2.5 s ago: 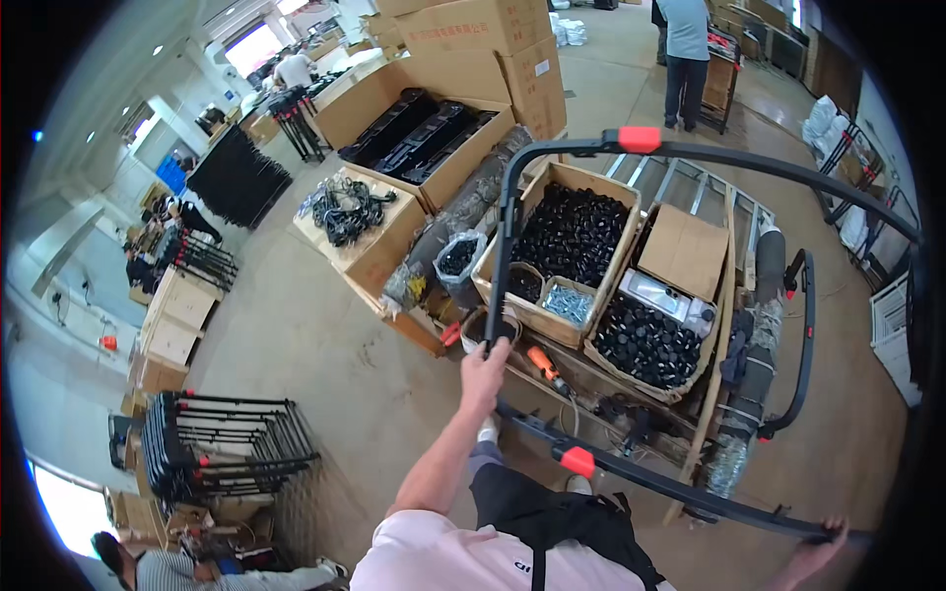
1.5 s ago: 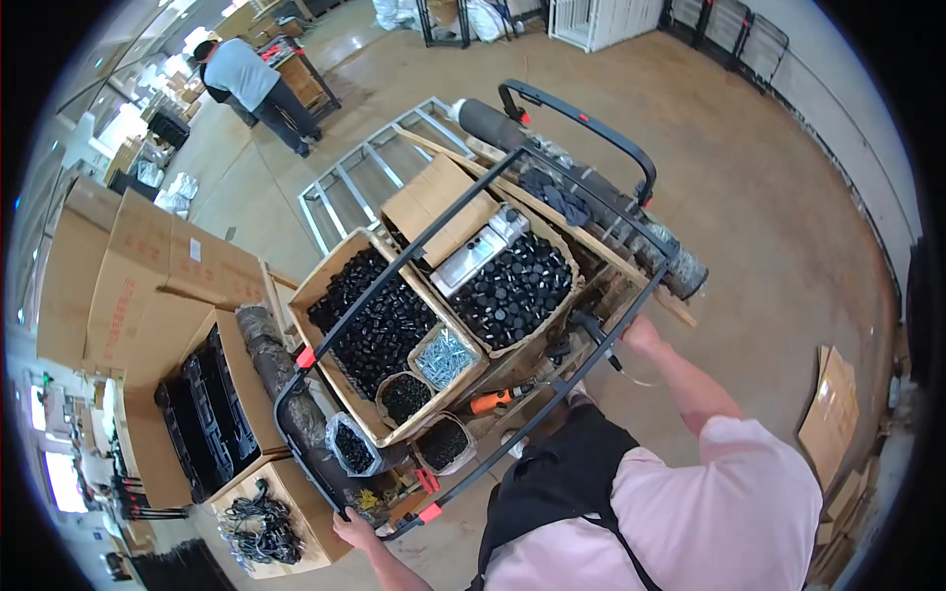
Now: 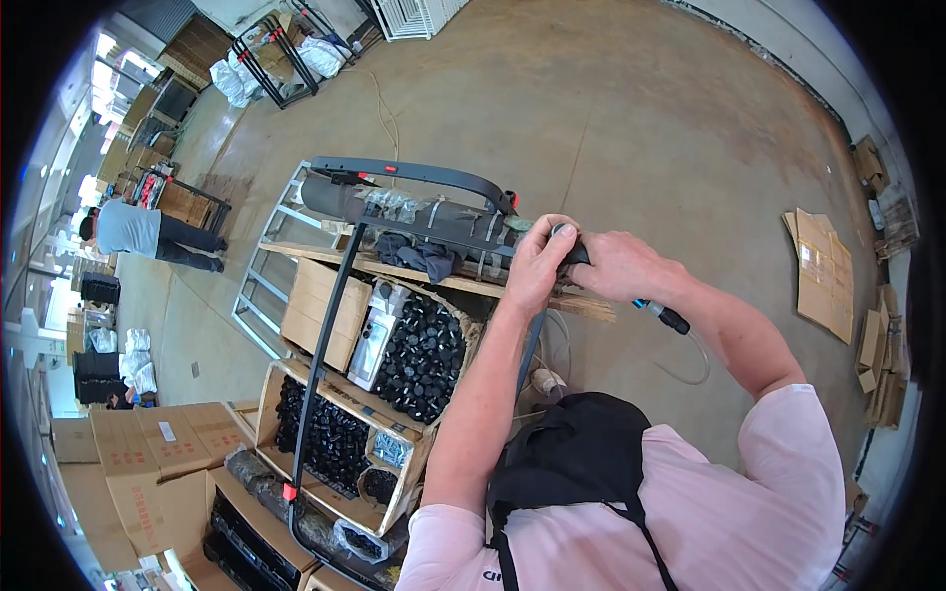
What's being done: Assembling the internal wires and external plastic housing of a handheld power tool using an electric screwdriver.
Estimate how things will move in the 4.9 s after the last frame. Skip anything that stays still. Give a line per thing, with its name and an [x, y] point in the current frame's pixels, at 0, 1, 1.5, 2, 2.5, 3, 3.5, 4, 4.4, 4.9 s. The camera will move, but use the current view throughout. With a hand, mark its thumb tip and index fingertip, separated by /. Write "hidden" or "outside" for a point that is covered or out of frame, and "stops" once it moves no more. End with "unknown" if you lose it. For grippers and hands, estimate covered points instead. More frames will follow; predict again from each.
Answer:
black pneumatic drill with air hose: [579, 256] [594, 241] [369, 188] [358, 193] [360, 196] [367, 185] [399, 278] [406, 479] [388, 471] [385, 471]
left hand: [570, 228]/[578, 229] [570, 230]/[577, 232] [319, 178]/[331, 179] [312, 180]/[324, 180] [308, 187]/[320, 186] [306, 183]/[315, 184] [329, 346]/[367, 341] [347, 503]/[367, 505] [331, 500]/[352, 502] [326, 499]/[346, 502]
right hand: [576, 274]/[589, 261] [584, 282]/[594, 281] [344, 214]/[360, 214] [337, 207]/[350, 208] [341, 215]/[353, 216] [341, 212]/[345, 213] [339, 352]/[322, 321] [388, 519]/[361, 507] [372, 516]/[346, 501] [365, 514]/[342, 497]

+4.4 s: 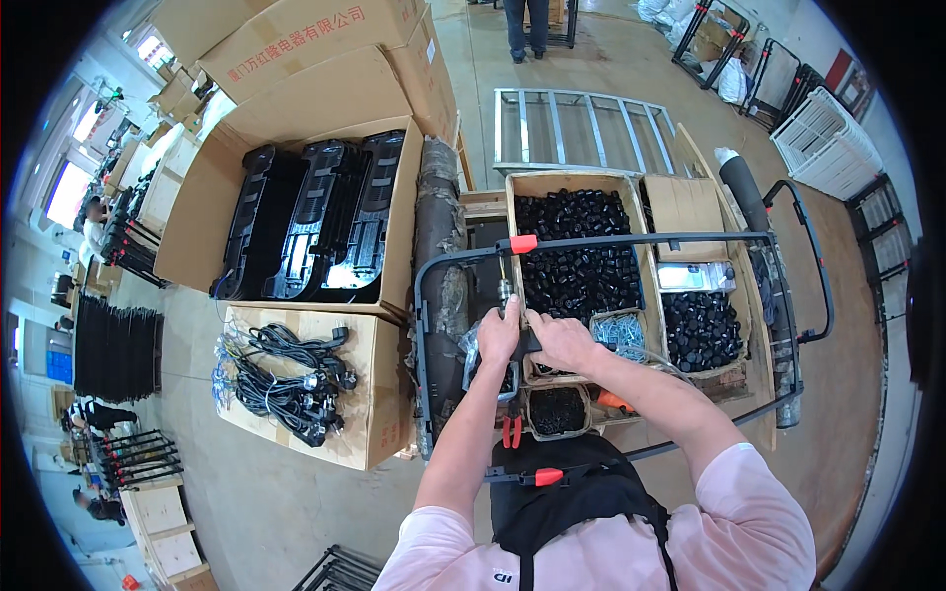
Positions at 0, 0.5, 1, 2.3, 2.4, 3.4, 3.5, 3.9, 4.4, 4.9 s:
black pneumatic drill with air hose: [520, 334] [519, 328] [519, 321] [537, 325] [538, 325] [534, 312] [533, 313] [536, 317] [555, 358] [548, 521]
left hand: [513, 297]/[505, 320] [513, 292]/[500, 312] [517, 291]/[496, 309] [539, 303]/[513, 315] [540, 303]/[513, 314] [538, 288]/[511, 299] [539, 289]/[511, 300] [541, 294]/[512, 303] [555, 336]/[531, 347] [550, 516]/[545, 514]
right hand: [534, 357]/[537, 320] [529, 348]/[537, 311] [529, 344]/[529, 312] [551, 352]/[554, 317] [551, 351]/[555, 317] [546, 338]/[546, 309] [546, 339]/[546, 313] [549, 343]/[547, 316] [567, 392]/[564, 359] [570, 547]/[564, 521]

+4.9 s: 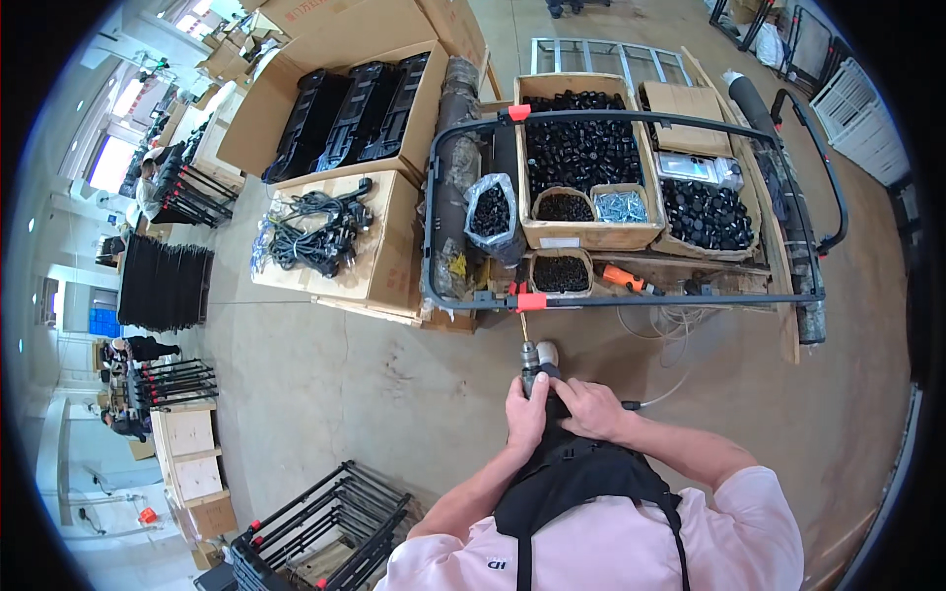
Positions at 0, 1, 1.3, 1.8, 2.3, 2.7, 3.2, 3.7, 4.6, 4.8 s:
black pneumatic drill with air hose: [540, 381] [524, 378] [525, 374] [523, 374] [522, 378] [541, 384] [544, 378] [545, 372] [546, 392] [603, 388]
left hand: [542, 374]/[539, 379] [523, 356]/[520, 369] [525, 352]/[520, 362] [525, 348]/[519, 354] [524, 357]/[522, 366] [544, 362]/[542, 371] [543, 355]/[539, 365] [546, 348]/[538, 356] [548, 375]/[547, 380] [587, 376]/[579, 376]
right hand: [562, 422]/[555, 381] [534, 407]/[539, 369] [535, 403]/[540, 361] [533, 401]/[535, 374] [532, 409]/[535, 384] [553, 414]/[556, 378] [553, 409]/[561, 366] [555, 401]/[561, 359] [557, 417]/[557, 390] [599, 421]/[606, 390]

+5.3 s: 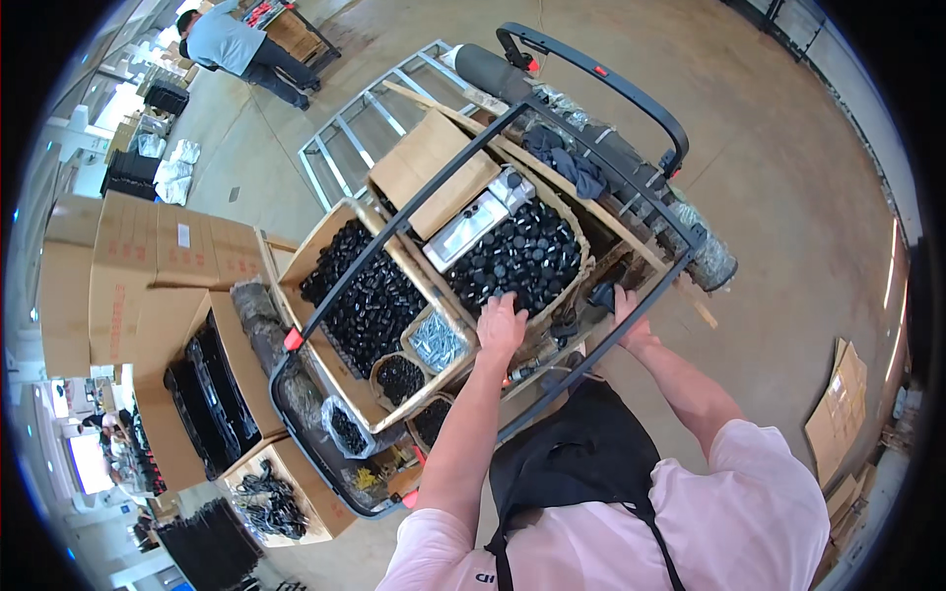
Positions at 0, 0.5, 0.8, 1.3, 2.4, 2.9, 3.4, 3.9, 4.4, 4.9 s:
round black plastic foot knob: hidden [502, 203] [510, 94] [542, 77] [514, 85] [513, 87] [507, 89] [504, 83] stops
round black plastic foot knob: hidden hidden hidden [599, 259] [699, 262] [700, 265] [702, 269] [703, 270] [688, 265] [699, 264]
left hand: [522, 311]/[514, 298] [497, 236]/[490, 227] [506, 132]/[498, 122] [517, 115]/[523, 100] [519, 99]/[519, 99] [524, 106]/[525, 100] [528, 109]/[526, 100] [523, 107]/[522, 93] [456, 106]/[427, 100] [486, 102]/[463, 106]
right hand: [613, 322]/[618, 287] [609, 353]/[607, 347] [549, 287]/[551, 282] [605, 271]/[598, 256] [694, 270]/[702, 259] [689, 269]/[710, 265] [712, 281]/[717, 273] [711, 275]/[715, 269] [688, 268]/[708, 272] [694, 268]/[713, 273]

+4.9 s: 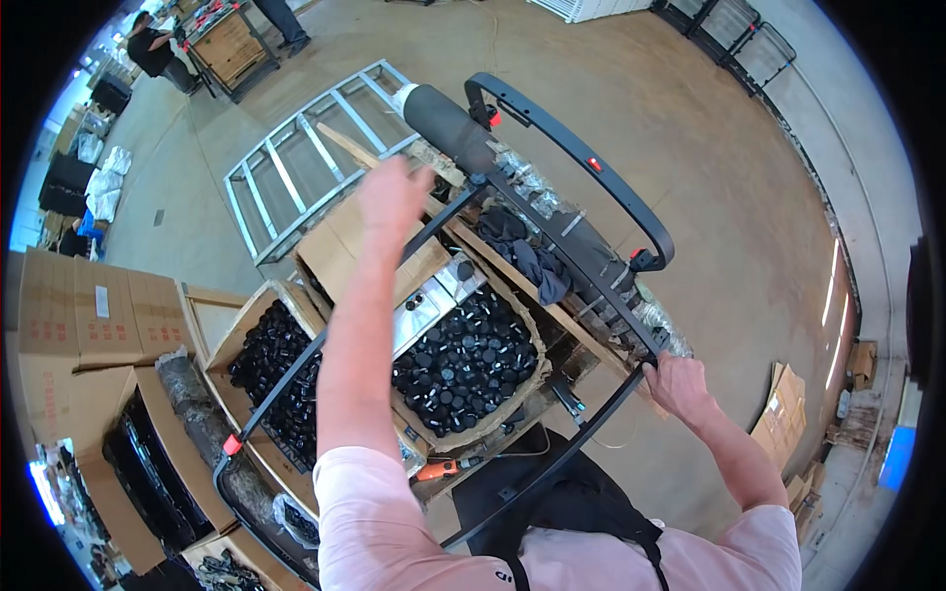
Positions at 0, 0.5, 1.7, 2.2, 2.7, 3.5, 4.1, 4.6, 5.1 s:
black power cord with colored wire ends: hidden hidden hidden [227, 579] [204, 581] outside outside outside outside
left hand: [427, 172]/[398, 173] [497, 182]/[485, 156] [425, 221]/[412, 224] [213, 571]/[220, 575] [204, 578]/[204, 574] outside outside outside outside
right hand: [646, 368]/[664, 370] [655, 360]/[669, 355] [651, 349]/[668, 342] [633, 359]/[654, 349] [503, 506]/[521, 492] [408, 567]/[418, 553] outside/[204, 576] [278, 532]/[279, 538] [441, 559]/[421, 562]

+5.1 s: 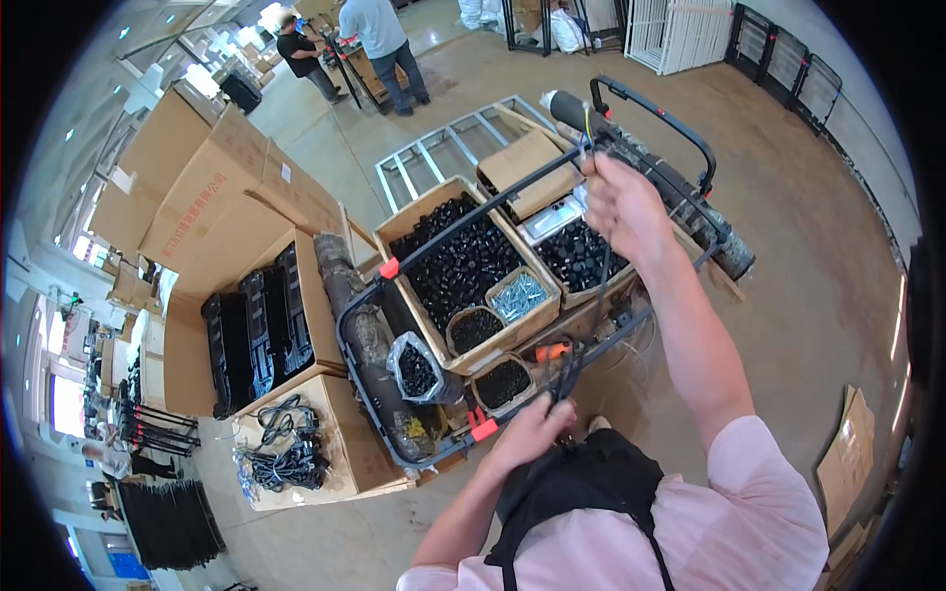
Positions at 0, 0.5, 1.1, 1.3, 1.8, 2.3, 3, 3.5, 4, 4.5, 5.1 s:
black power cord with colored wire ends: [573, 355] [644, 350] [609, 414] [586, 443] [533, 487] [508, 488] [487, 477] [482, 478] [476, 481] [473, 478] [464, 474]
left hand: [569, 412]/[565, 412] [581, 306]/[583, 279] [558, 405]/[565, 391] [540, 433]/[552, 422] [493, 478]/[507, 471] [476, 477]/[486, 476] [459, 463]/[466, 462] [455, 459]/[463, 460] [454, 461]/[462, 463] [485, 493]/[489, 484] [474, 497]/[487, 499]
right hand: [605, 159]/[592, 173] [656, 350]/[653, 378] [618, 418]/[621, 424] [595, 445]/[601, 449] [541, 485]/[556, 489] [513, 492]/[524, 492] [493, 477]/[494, 474] [487, 479]/[492, 480] [479, 484]/[486, 488] [461, 467]/[464, 479] [441, 436]/[456, 438]

